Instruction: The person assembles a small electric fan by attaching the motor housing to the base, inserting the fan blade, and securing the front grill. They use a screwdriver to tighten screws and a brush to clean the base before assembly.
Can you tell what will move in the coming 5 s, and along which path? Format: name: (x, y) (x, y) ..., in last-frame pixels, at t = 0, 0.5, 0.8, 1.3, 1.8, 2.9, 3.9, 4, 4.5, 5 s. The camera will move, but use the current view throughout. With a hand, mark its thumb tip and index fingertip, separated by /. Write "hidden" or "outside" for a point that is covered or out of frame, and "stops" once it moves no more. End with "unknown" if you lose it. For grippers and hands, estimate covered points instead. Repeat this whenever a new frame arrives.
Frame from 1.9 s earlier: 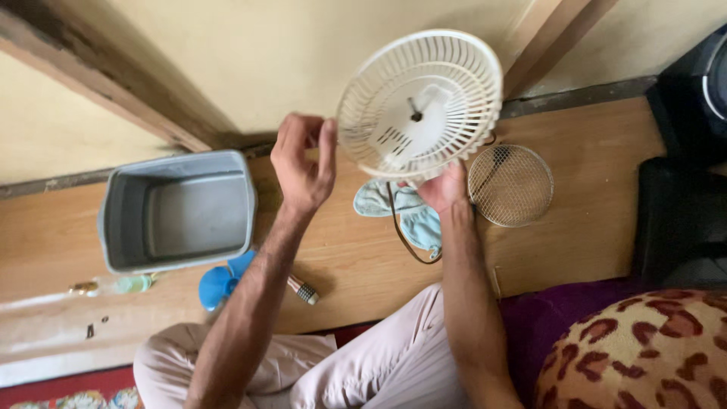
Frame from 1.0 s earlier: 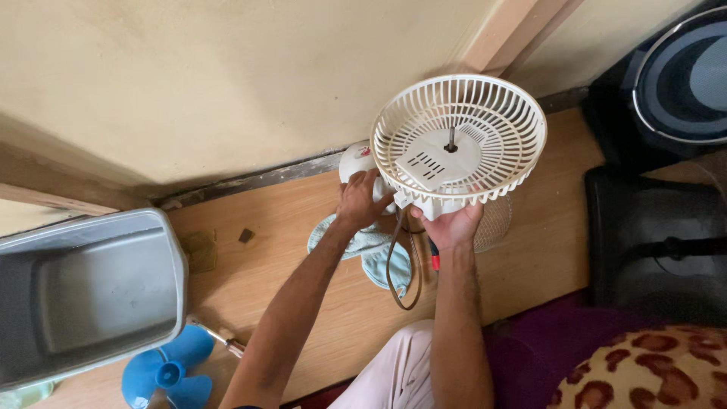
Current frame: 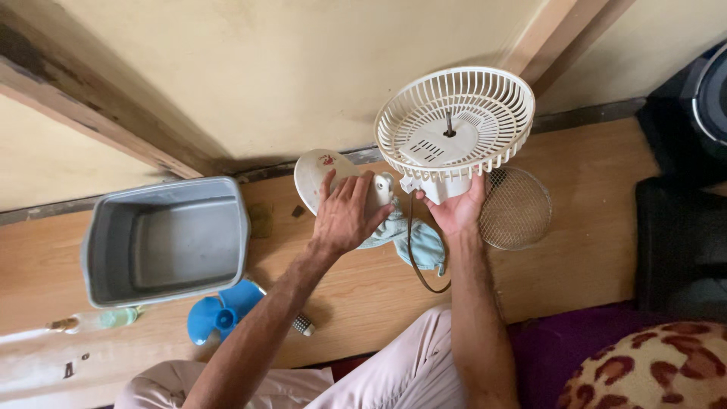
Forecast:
white fan motor housing with rear grill: (450, 136) (420, 154) (413, 161) (397, 171) (359, 203) (360, 193) (369, 192) stops
white oval fan base: (333, 185) (306, 204) (300, 206) (310, 250) (308, 278) (332, 277) (353, 268) (354, 266) (361, 261) (281, 261)
black brush with red collar: (473, 257) (473, 257) (473, 257) (473, 257) (473, 257) (473, 257) (474, 235) (476, 235) (450, 212) (287, 257)
left hand: (392, 208)/(369, 173) (380, 224)/(356, 193) (371, 227)/(352, 196) (358, 235)/(328, 213) (331, 253)/(306, 246) (334, 247)/(322, 244) (391, 240)/(364, 215) (393, 240)/(368, 215) (397, 241)/(374, 219) (273, 239)/(269, 228)
right hand: (482, 162)/(445, 148) (451, 172)/(420, 156) (446, 171)/(415, 162) (435, 169)/(400, 170) (392, 195)/(371, 203) (392, 192)/(385, 195) (469, 241)/(481, 232) (466, 238)/(481, 225) (440, 205)/(453, 191) (294, 235)/(309, 232)

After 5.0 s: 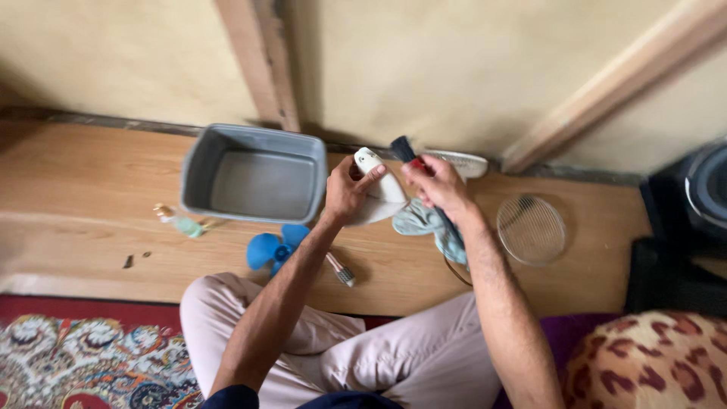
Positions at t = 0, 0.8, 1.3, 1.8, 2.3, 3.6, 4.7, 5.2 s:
white oval fan base: (375, 193) (279, 137) (284, 133) (243, 142) (257, 137) (237, 142) (249, 136) (254, 135)
black brush with red collar: (420, 173) (278, 172) (241, 168) (264, 145) (262, 150) (274, 151) (291, 153) (285, 151)
left hand: (383, 170)/(367, 166) (290, 167)/(262, 132) (249, 164)/(256, 132) (296, 166)/(263, 131) (282, 163)/(291, 160) (264, 162)/(267, 161) (273, 164)/(270, 158) (275, 164)/(275, 160)
right hand: (403, 170)/(407, 175) (301, 173)/(294, 149) (276, 177)/(268, 157) (283, 150)/(296, 154) (287, 138)/(295, 151) (299, 160)/(294, 141) (296, 162)/(298, 157) (295, 164)/(289, 159)

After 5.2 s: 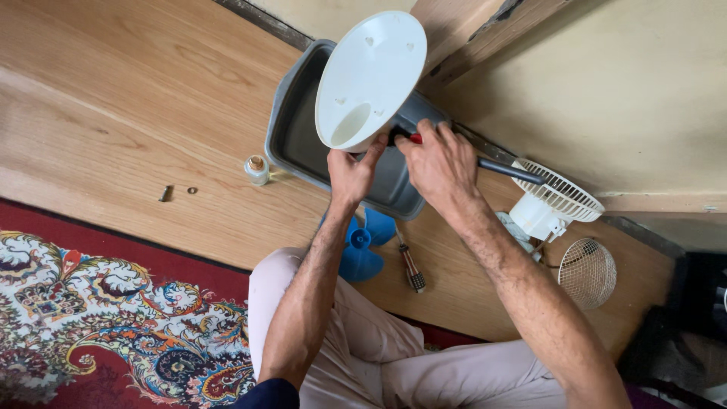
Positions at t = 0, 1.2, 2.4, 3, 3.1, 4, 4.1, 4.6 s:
white oval fan base: (369, 84) (363, 92) (344, 89) (395, 85) (387, 83) (386, 82) (374, 80) (354, 83)
black brush with red collar: (460, 157) (447, 165) (468, 171) (462, 163) (464, 161) (464, 163) (459, 166) (444, 160)
left hand: (384, 136)/(376, 125) (381, 131)/(371, 127) (363, 126)/(361, 116) (388, 144)/(382, 125) (386, 142)/(380, 123) (382, 137)/(374, 117) (377, 132)/(363, 113) (355, 121)/(354, 112)
right hand: (410, 148)/(402, 137) (412, 160)/(400, 143) (426, 162)/(426, 141) (406, 157)/(411, 142) (414, 153)/(420, 140) (423, 164)/(423, 149) (420, 166)/(425, 147) (415, 158)/(423, 135)

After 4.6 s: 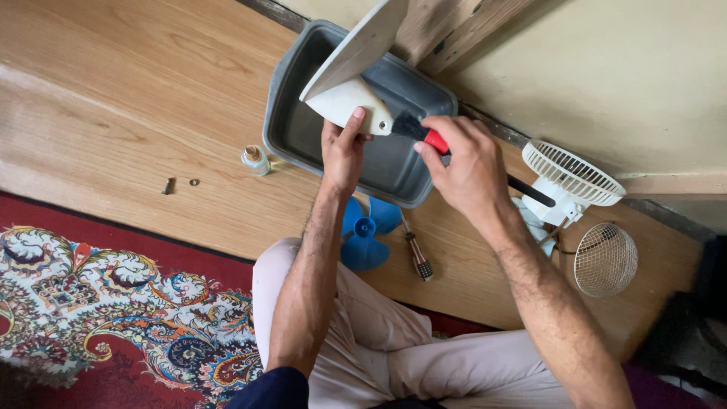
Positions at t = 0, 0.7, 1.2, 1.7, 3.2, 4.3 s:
white oval fan base: (353, 70) (381, 66) (383, 68) (360, 69) (378, 67) (351, 75)
black brush with red collar: (449, 148) (452, 158) (455, 156) (471, 165) (478, 164) (454, 161)
left hand: (357, 111)/(356, 101) (381, 120)/(358, 96) (383, 120)/(360, 98) (366, 114)/(355, 98) (375, 123)/(358, 96) (367, 115)/(347, 93)
right hand: (418, 147)/(426, 123) (419, 160)/(418, 147) (410, 149)/(411, 133) (426, 158)/(430, 142) (430, 150)/(438, 140) (431, 154)/(434, 137)

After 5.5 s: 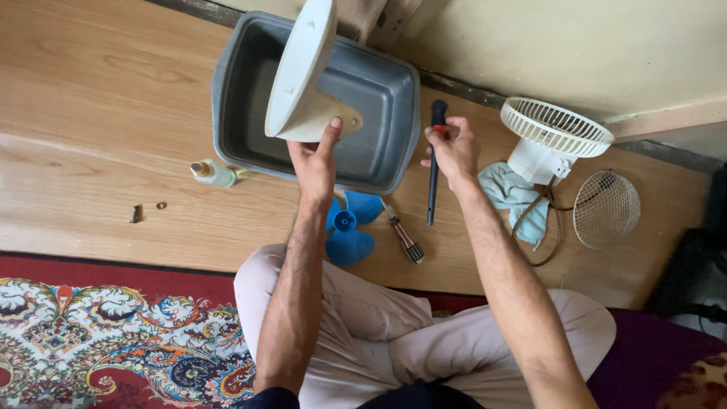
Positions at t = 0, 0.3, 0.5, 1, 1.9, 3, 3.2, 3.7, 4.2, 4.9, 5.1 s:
white fan motor housing with rear grill: (550, 139) (550, 139) (550, 139) (550, 139) (512, 141) (528, 136) (546, 134) (546, 134) (548, 135) stops
white oval fan base: (304, 80) (317, 89) (328, 95) (390, 125) (467, 158) (449, 154) (446, 152) (454, 150) (457, 148) (463, 147) (464, 147)
black brush with red collar: (436, 148) (422, 155) (419, 160) (397, 163) stops
left hand: (336, 123)/(316, 106) (338, 127)/(323, 111) (348, 133)/(340, 119) (396, 162)/(393, 144) (463, 185)/(453, 172) (457, 175)/(450, 163) (456, 173)/(450, 163) (462, 173)/(454, 161) (467, 173)/(458, 160) (472, 173)/(462, 159) (472, 174)/(464, 161)
right hand: (430, 132)/(442, 123) (420, 143)/(432, 132) (413, 149)/(430, 136) (476, 149)/(483, 143) (519, 159)/(488, 166) (514, 156)/(484, 149) (522, 161)/(503, 147) (518, 162)/(517, 157) (521, 163)/(523, 162) (524, 168)/(535, 166) (523, 168)/(534, 167)

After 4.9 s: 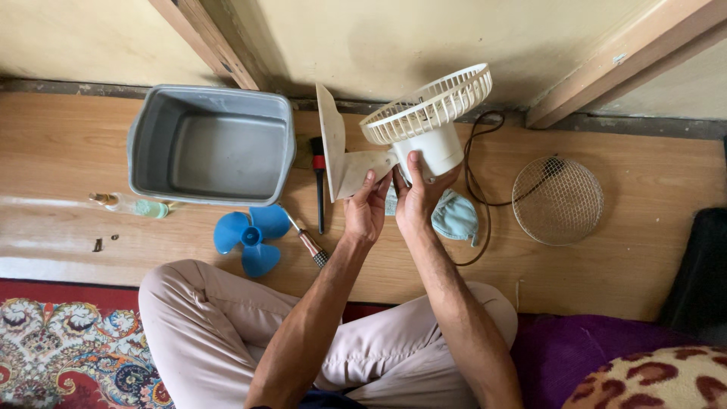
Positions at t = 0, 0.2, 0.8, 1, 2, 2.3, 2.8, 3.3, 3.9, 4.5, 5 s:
white fan motor housing with rear grill: (428, 122) (430, 121) (428, 137) (429, 137) (431, 142) (431, 149) (404, 161) stops
white oval fan base: (340, 151) (341, 151) (353, 162) (354, 164) (358, 169) (343, 170) stops
left hand: (371, 174)/(368, 162) (372, 174)/(370, 163) (377, 181)/(376, 174) (374, 184)/(378, 180) (382, 197)/(387, 195) (380, 206)/(385, 206) (314, 199)/(315, 190) (199, 218)/(198, 208) (144, 237)/(141, 236) (133, 244)/(121, 242) (104, 240)/(103, 232)
right hand: (413, 158)/(458, 153) (415, 159)/(459, 155) (415, 162)/(456, 166) (415, 163)/(458, 167) (416, 173)/(461, 171) (414, 188)/(455, 181) (317, 200)/(334, 168) (183, 227)/(183, 210) (122, 252)/(125, 242) (126, 252)/(130, 243) (110, 249)/(115, 240)

